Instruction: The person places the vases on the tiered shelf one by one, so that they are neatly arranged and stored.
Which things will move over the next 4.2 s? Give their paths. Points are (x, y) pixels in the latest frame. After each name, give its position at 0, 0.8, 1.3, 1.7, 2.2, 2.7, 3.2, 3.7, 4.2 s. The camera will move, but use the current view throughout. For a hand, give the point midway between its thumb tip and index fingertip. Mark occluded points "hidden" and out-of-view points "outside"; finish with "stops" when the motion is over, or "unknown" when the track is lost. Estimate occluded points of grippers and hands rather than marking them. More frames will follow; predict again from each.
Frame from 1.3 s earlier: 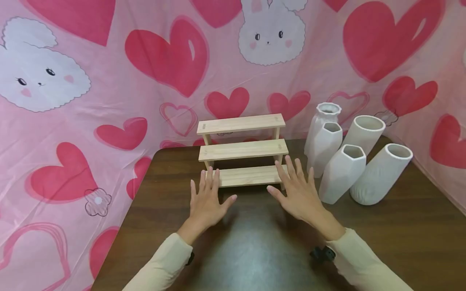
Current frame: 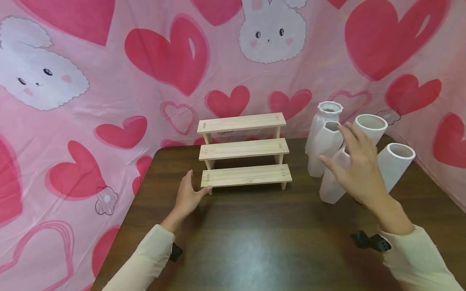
white faceted vase: (335, 178) (335, 178) (343, 171) (342, 170) (335, 172) (315, 172) (285, 171) (262, 161) (242, 155)
right hand: (330, 142) (351, 153) (348, 155) (348, 155) (339, 159) (316, 157) (284, 155) (259, 146) (236, 137)

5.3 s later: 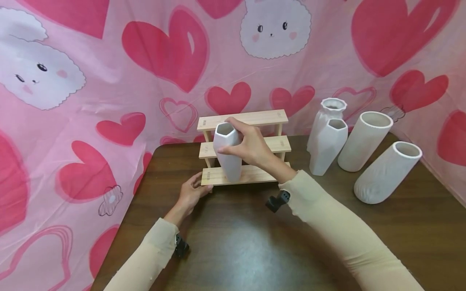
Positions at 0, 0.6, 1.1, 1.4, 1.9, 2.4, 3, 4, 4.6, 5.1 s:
white tapered textured vase: (387, 173) (387, 173) (387, 173) (387, 173) (387, 173) (387, 173) (387, 173) (383, 172) (371, 171) (348, 166)
right hand: (219, 137) (220, 134) (250, 128) (276, 127) (316, 126) (360, 123) (401, 139) (398, 154) (388, 151) (362, 147)

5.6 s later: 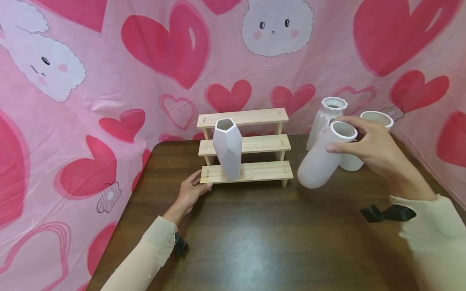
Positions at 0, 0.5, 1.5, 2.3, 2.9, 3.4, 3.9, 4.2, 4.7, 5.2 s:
white tapered textured vase: (325, 155) (299, 147) (272, 147) stops
right hand: (333, 135) (300, 126) (265, 128) (264, 130) (271, 124) (305, 119) (331, 111) (336, 110) (332, 119) (330, 122)

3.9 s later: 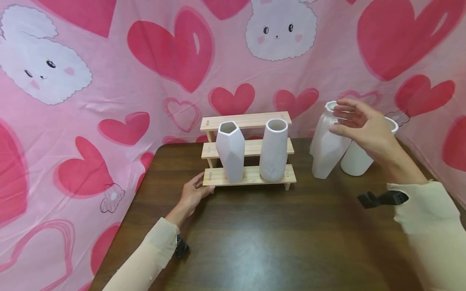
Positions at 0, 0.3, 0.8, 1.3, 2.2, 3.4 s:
white faceted vase: (331, 151) (331, 151) (331, 151) (330, 150) (330, 151) (329, 130)
right hand: (335, 115) (340, 114) (335, 123) (334, 126) (333, 129) (334, 106)

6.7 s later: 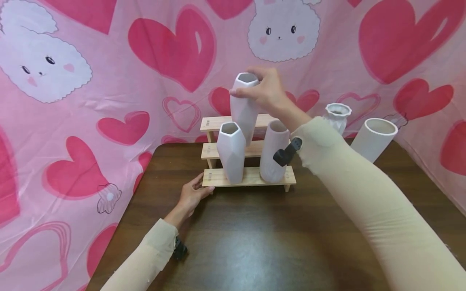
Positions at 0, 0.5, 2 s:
right hand: (235, 81) (233, 88) (250, 80)

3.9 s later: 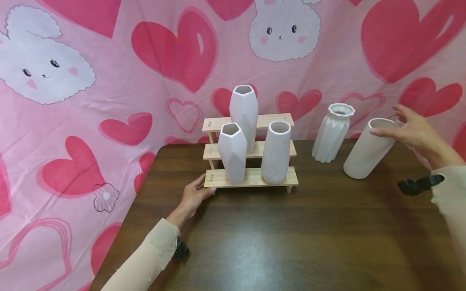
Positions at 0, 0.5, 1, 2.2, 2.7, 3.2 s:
white wide cylindrical vase: (370, 149) (371, 149) (371, 149) (362, 142) (345, 130) (321, 115)
right hand: (388, 115) (384, 125) (382, 128) (372, 119) (356, 104) (331, 87)

